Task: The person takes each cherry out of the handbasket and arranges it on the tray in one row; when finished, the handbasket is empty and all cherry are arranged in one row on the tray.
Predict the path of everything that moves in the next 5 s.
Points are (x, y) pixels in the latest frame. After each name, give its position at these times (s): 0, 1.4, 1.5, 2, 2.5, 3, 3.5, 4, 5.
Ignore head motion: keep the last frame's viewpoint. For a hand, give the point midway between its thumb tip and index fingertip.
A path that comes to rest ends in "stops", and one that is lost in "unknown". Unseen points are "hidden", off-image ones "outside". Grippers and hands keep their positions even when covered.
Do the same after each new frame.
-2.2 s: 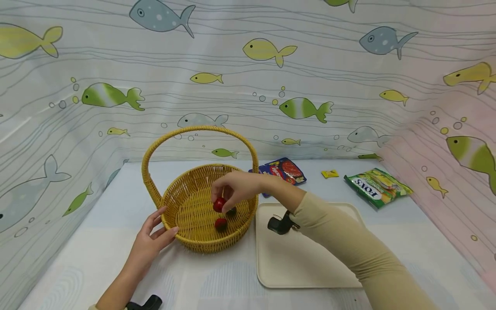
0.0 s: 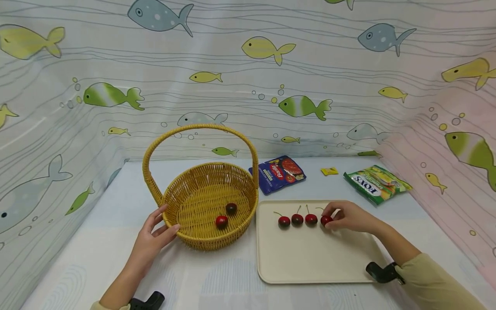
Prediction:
right hand: (321, 223) (306, 203) (301, 201) (274, 195) (249, 194) (224, 192) (207, 189) (215, 205) (220, 208)

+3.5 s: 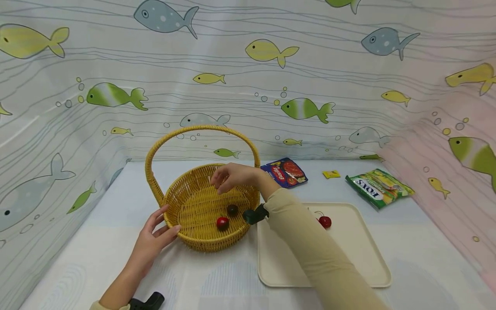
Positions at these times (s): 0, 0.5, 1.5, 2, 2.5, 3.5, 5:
dark maroon cherry: (233, 210) (233, 210) (228, 207) (229, 205) (250, 210) (309, 220) (339, 222)
right hand: (209, 190) (216, 207) (221, 209) (223, 208) (246, 213) (305, 224) (335, 226)

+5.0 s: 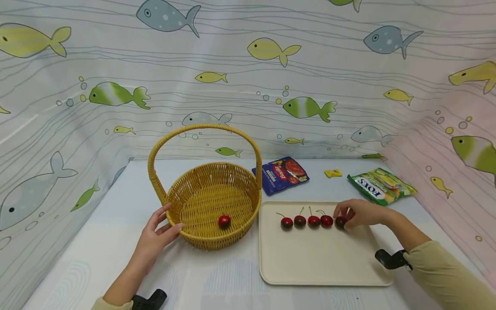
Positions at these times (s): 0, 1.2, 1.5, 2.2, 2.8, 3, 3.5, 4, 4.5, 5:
right hand: (337, 225) (315, 208) (302, 205) (272, 203) (244, 202) (236, 203) (216, 201) (213, 209) (216, 220) (217, 220)

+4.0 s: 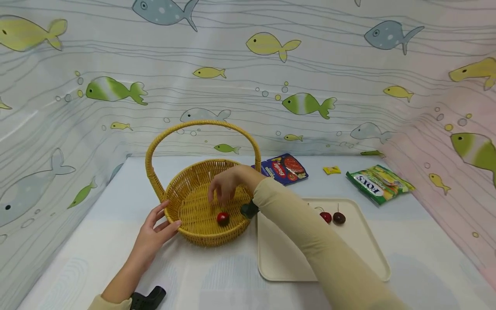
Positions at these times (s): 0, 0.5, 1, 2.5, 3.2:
red cherry: (222, 219) (222, 219) (220, 218) (305, 213) (352, 214)
right hand: (212, 206) (215, 218) (216, 218) (298, 222) (345, 219)

